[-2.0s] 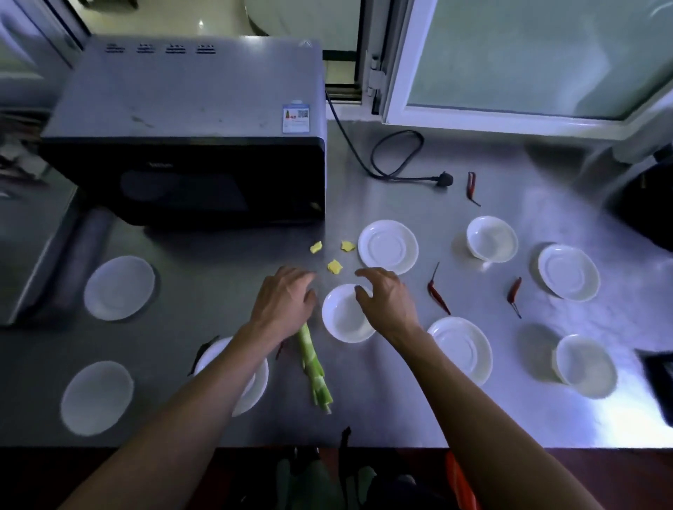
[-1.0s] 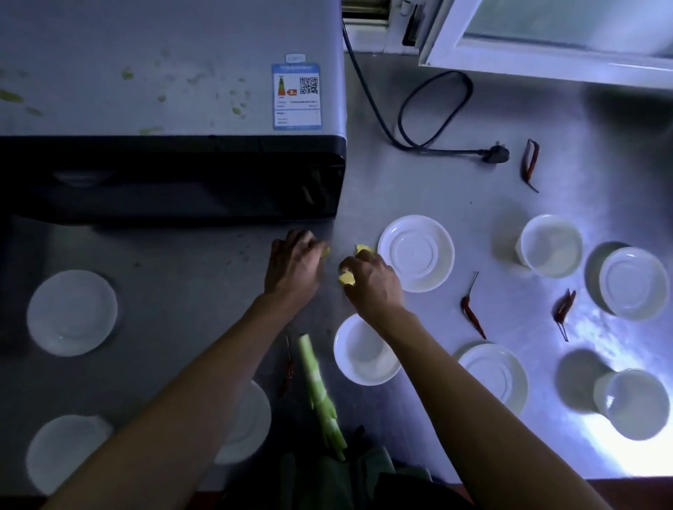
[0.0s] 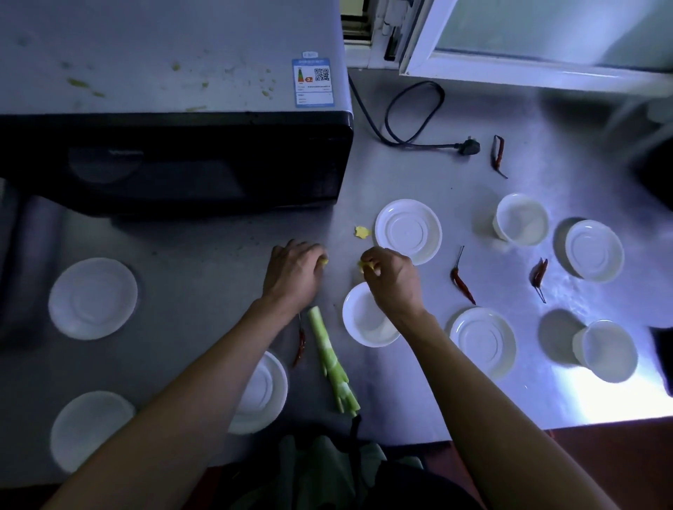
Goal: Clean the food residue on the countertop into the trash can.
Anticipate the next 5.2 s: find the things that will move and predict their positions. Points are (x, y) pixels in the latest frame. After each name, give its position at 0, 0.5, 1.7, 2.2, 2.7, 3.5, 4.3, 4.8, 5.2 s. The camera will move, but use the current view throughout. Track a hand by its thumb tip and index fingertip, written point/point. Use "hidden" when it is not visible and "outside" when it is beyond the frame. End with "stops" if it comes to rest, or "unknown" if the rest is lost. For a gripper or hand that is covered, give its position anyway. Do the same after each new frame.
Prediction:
yellow food scrap: (324, 261) (420, 295) outside (594, 487) (540, 461) (513, 436) hidden hidden hidden
yellow food scrap: (365, 265) (468, 317) outside outside (537, 479) (510, 453) hidden hidden hidden
left hand: (317, 262)/(322, 261) (409, 297)/(415, 297) outside (597, 489)/(595, 488) (541, 461)/(542, 462) (516, 432)/(513, 433) (505, 430)/(502, 427) (528, 455)/(526, 449) (594, 485)/(590, 474)
right hand: (368, 267)/(363, 262) (471, 322)/(469, 318) outside outside (540, 483)/(540, 478) (512, 458)/(512, 453) (501, 444)/(500, 438) (531, 476)/(529, 467) outside/(602, 509)

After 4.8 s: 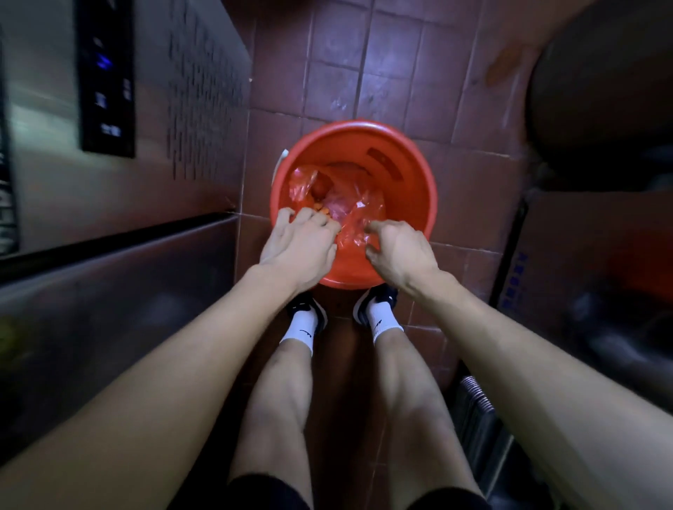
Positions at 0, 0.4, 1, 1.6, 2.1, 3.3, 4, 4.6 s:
left hand: (333, 244)/(332, 232) (313, 276)/(310, 244) unknown
right hand: (371, 245)/(366, 228) (395, 276)/(387, 246) unknown

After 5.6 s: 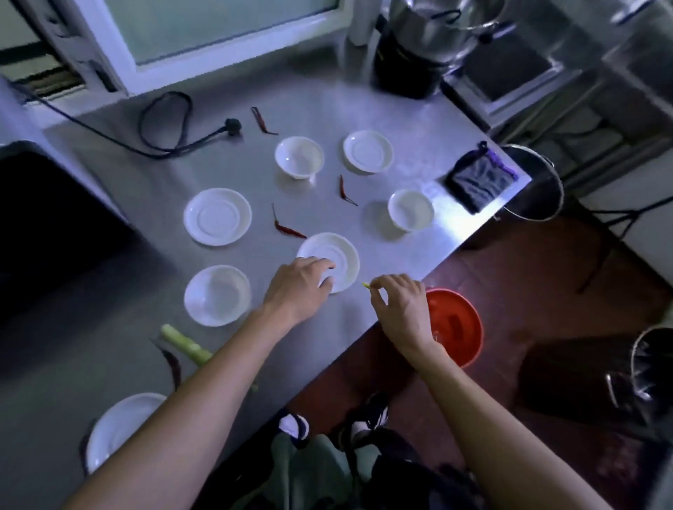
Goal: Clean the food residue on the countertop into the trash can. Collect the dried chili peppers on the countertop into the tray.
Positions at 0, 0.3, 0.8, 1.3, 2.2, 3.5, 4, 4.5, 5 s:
yellow food scrap: (366, 284) (456, 327) (546, 369) (523, 345) (453, 333) hidden hidden hidden hidden
left hand: (330, 276)/(331, 262) (431, 319)/(429, 308) (524, 354)/(517, 343) (504, 322)/(499, 316) (445, 317)/(449, 311) (441, 316)/(439, 310) (483, 297)/(480, 289) (539, 270)/(529, 254) (502, 258)/(489, 236)
right hand: (376, 294)/(377, 292) (464, 334)/(466, 337) (554, 376)/(556, 384) (530, 350)/(533, 357) (457, 336)/(455, 337) (451, 337)/(448, 336) (504, 317)/(498, 316) (558, 283)/(549, 274) (542, 254)/(531, 247)

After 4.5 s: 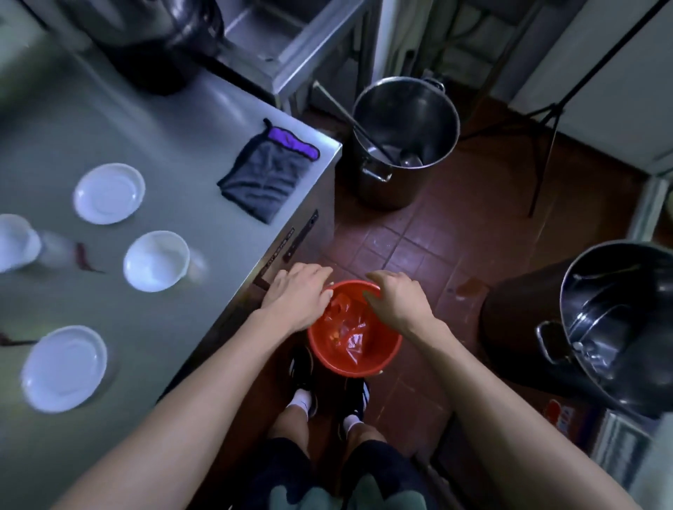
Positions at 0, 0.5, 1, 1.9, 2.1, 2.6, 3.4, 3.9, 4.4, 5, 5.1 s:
left hand: (332, 287)/(329, 263) (211, 322)/(200, 292) (30, 469)/(16, 438) outside outside outside outside outside outside outside outside
right hand: (366, 292)/(366, 276) (273, 294)/(269, 282) (80, 421)/(78, 393) outside outside outside outside outside outside outside outside

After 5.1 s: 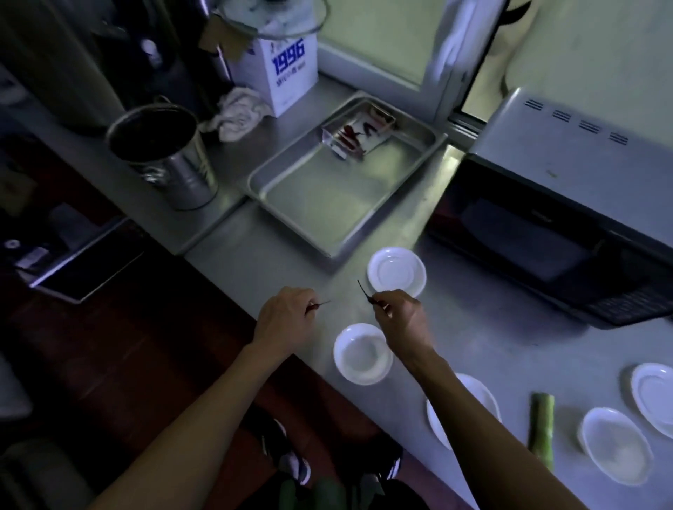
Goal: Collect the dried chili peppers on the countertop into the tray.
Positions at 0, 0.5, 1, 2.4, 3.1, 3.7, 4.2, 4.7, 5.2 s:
dried red chili pepper: (312, 307) (219, 272) (242, 238) (357, 127) (349, 126) hidden hidden hidden hidden
dried red chili pepper: (374, 302) (300, 262) (310, 239) (380, 168) (370, 140) hidden hidden hidden hidden
left hand: (314, 308)/(313, 306) (217, 273)/(214, 273) (240, 238)/(238, 238) (357, 124)/(362, 122) (344, 123)/(346, 122) (343, 137)/(349, 131) (331, 177)/(339, 170) (318, 215)/(333, 203) (340, 298)/(365, 288)
right hand: (380, 309)/(371, 301) (283, 265)/(274, 261) (299, 236)/(290, 227) (377, 144)/(376, 137) (368, 120)/(366, 115) (368, 147)/(373, 140) (364, 193)/(370, 183) (365, 243)/(373, 234) (395, 363)/(406, 352)

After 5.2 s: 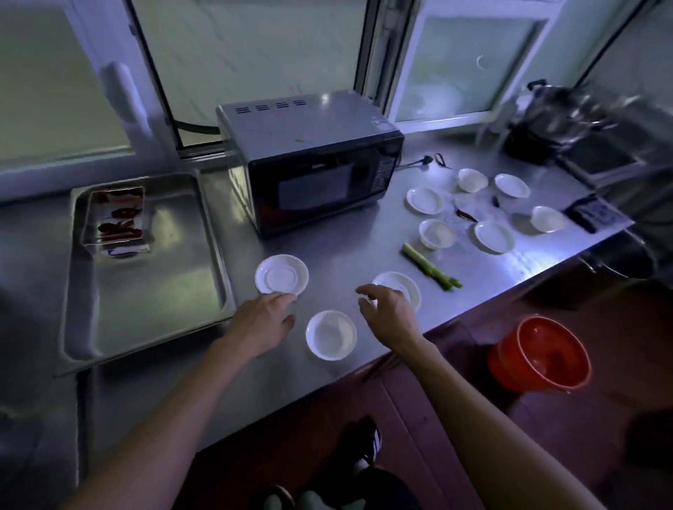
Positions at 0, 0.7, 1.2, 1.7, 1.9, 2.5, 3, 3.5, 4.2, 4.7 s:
dried red chili pepper: (465, 216) (465, 216) (465, 216) (465, 216) (465, 216) (470, 218) (473, 207) (474, 202) (446, 229) (417, 325)
dried red chili pepper: (495, 202) (495, 202) (495, 202) (495, 202) (495, 202) (495, 202) (494, 201) (484, 204) (448, 219) (411, 287)
left hand: (294, 315)/(296, 293) (481, 280)/(477, 268) (508, 263)/(503, 257) (493, 217)/(489, 215) (483, 208)/(481, 207) (462, 219)/(467, 216) (472, 208)/(472, 207) (472, 203)/(473, 201) (446, 233)/(447, 231) (427, 333)/(411, 333)
right hand: (363, 300)/(358, 291) (535, 295)/(527, 285) (557, 280)/(549, 273) (528, 229)/(522, 225) (517, 219)/(511, 217) (506, 207)/(501, 204) (501, 198)/(501, 201) (492, 198)/(493, 203) (463, 218)/(458, 215) (432, 285)/(424, 286)

